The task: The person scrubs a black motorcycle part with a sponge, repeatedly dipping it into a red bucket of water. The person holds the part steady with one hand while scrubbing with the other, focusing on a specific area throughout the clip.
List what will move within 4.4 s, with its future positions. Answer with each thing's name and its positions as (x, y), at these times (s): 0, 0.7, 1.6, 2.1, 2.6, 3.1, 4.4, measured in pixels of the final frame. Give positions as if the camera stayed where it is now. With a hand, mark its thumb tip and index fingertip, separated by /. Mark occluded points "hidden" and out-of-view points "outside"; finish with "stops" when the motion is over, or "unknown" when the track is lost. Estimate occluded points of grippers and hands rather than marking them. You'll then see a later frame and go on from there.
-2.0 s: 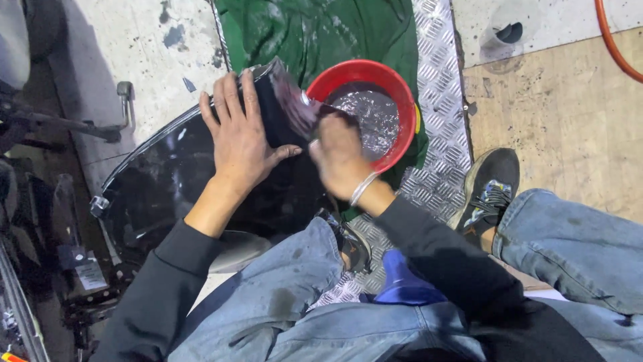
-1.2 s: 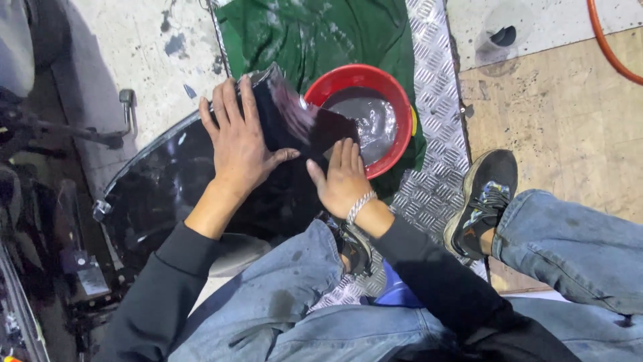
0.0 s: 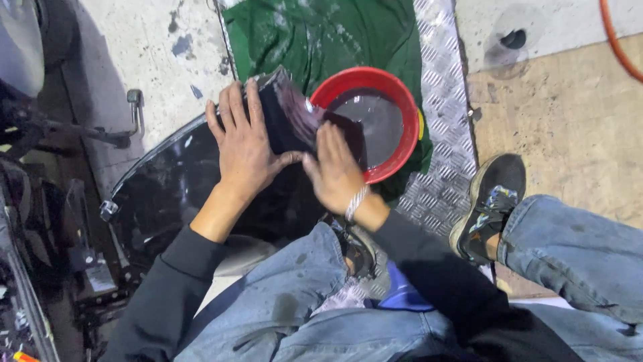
black motorcycle fairing panel: (221, 178) (224, 185) (205, 196) (206, 194) (206, 193) (207, 192) (218, 181)
small dark sanding sponge: hidden hidden hidden hidden hidden (348, 124) (369, 113)
right hand: (304, 159)/(320, 131) (321, 117)/(327, 107) (310, 137)/(318, 122) (316, 115)/(325, 107) (323, 113)/(329, 104) (341, 129)/(346, 120) (380, 116)/(382, 116)

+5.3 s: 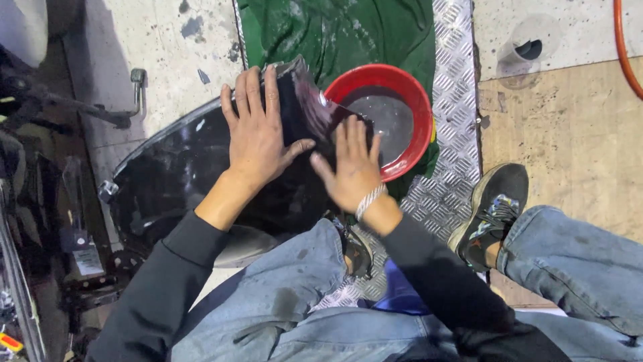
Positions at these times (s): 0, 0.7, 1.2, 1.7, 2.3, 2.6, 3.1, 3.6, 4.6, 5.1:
small dark sanding sponge: hidden hidden hidden hidden hidden hidden hidden hidden (385, 103) (334, 137)
left hand: (317, 142)/(269, 70) (311, 128)/(269, 69) stops
right hand: (315, 158)/(340, 124) (312, 184)/(326, 139) (325, 182)/(326, 134) (331, 174)/(330, 126) (338, 168)/(335, 122) (334, 134)/(336, 109) (320, 153)/(337, 127) (340, 140)/(351, 124) (393, 105)/(386, 110) (311, 175)/(326, 143)

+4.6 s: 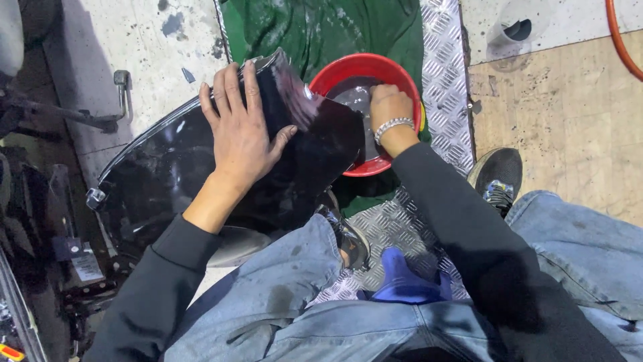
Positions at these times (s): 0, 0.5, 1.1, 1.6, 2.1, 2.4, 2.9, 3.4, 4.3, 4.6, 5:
black motorcycle fairing panel: (221, 166) (222, 164) (218, 171) (219, 170) (228, 166) (230, 169) (234, 168) (254, 166) (268, 156) stops
small dark sanding sponge: (374, 93) (321, 131) (343, 113) (355, 103) (312, 119) (319, 115) (330, 110) (341, 105) (356, 120) (362, 98) hidden
left hand: (296, 124)/(248, 65) (296, 121)/(248, 64) (292, 133)/(250, 66) (294, 132)/(251, 65) (292, 132)/(249, 65) (289, 129)/(251, 60) (290, 131)/(240, 60) (295, 98)/(250, 69) (308, 100)/(270, 77) stops
right hand: (382, 95)/(376, 100) (300, 171)/(314, 137) (316, 143)/(343, 125) (363, 109)/(366, 106) (298, 157)/(307, 125) (312, 119)/(320, 106) (302, 111)/(314, 99) (331, 128)/(337, 110) (356, 130)/(348, 120) (361, 109)/(360, 99) (323, 125)/(331, 108)

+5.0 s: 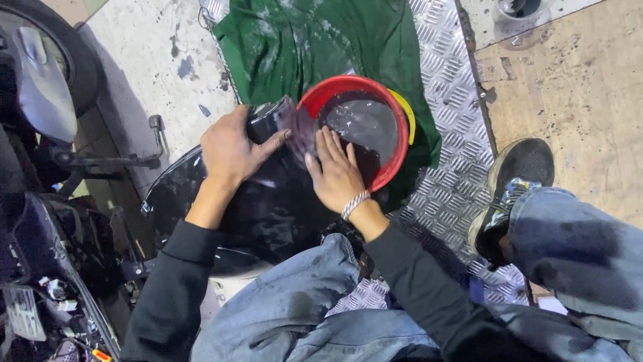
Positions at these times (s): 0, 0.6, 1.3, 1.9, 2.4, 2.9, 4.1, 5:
black motorcycle fairing panel: (256, 194) (254, 193) (256, 195) (255, 193) (237, 204) (229, 211) stops
right hand: (307, 154)/(318, 132) (300, 153)/(318, 129) (304, 146)/(319, 124) (300, 155)/(318, 129) (294, 140)/(312, 121) (286, 142)/(309, 121) (294, 153)/(316, 130) (306, 142)/(325, 126)

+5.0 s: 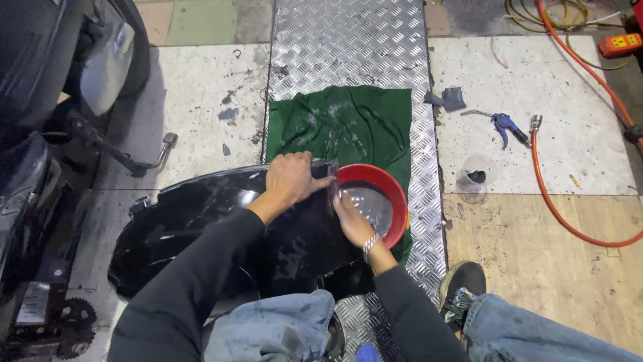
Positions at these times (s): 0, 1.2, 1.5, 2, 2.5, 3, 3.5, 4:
black motorcycle fairing panel: (236, 233) (236, 231) (237, 232) (237, 230) (236, 229) (243, 227) (258, 222) (273, 219)
right hand: (336, 196)/(342, 195) (336, 184)/(342, 194) (334, 189)/(344, 193) (332, 187)/(342, 185) (344, 189)/(343, 189) (340, 200)/(342, 195) (350, 221)/(348, 209) (350, 224)/(351, 214)

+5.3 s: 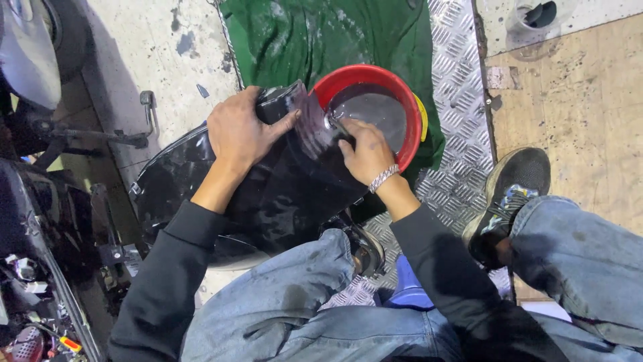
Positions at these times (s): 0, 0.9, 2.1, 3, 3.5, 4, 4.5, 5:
black motorcycle fairing panel: (246, 179) (246, 181) (233, 198) stops
right hand: (341, 140)/(342, 121) (332, 134)/(334, 118) (305, 129)/(332, 123) (311, 134)/(337, 125) (307, 128)/(334, 120) (308, 130)/(336, 120) (312, 125)/(338, 115) (302, 131)/(325, 115)

